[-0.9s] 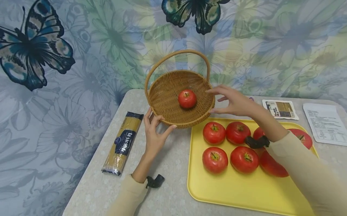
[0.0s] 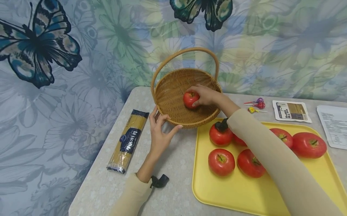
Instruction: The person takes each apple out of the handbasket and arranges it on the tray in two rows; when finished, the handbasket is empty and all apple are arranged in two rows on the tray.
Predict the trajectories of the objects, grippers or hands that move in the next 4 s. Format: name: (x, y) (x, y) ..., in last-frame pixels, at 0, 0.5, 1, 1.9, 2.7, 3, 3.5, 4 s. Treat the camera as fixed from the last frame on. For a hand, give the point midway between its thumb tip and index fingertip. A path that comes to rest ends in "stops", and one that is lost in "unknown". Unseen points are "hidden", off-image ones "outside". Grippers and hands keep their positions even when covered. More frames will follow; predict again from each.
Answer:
red apple: (191, 100) (190, 102) (189, 106) (227, 104) (331, 168) (326, 177) stops
right hand: (185, 99) (184, 101) (183, 103) (224, 106) (323, 167) (320, 175) stops

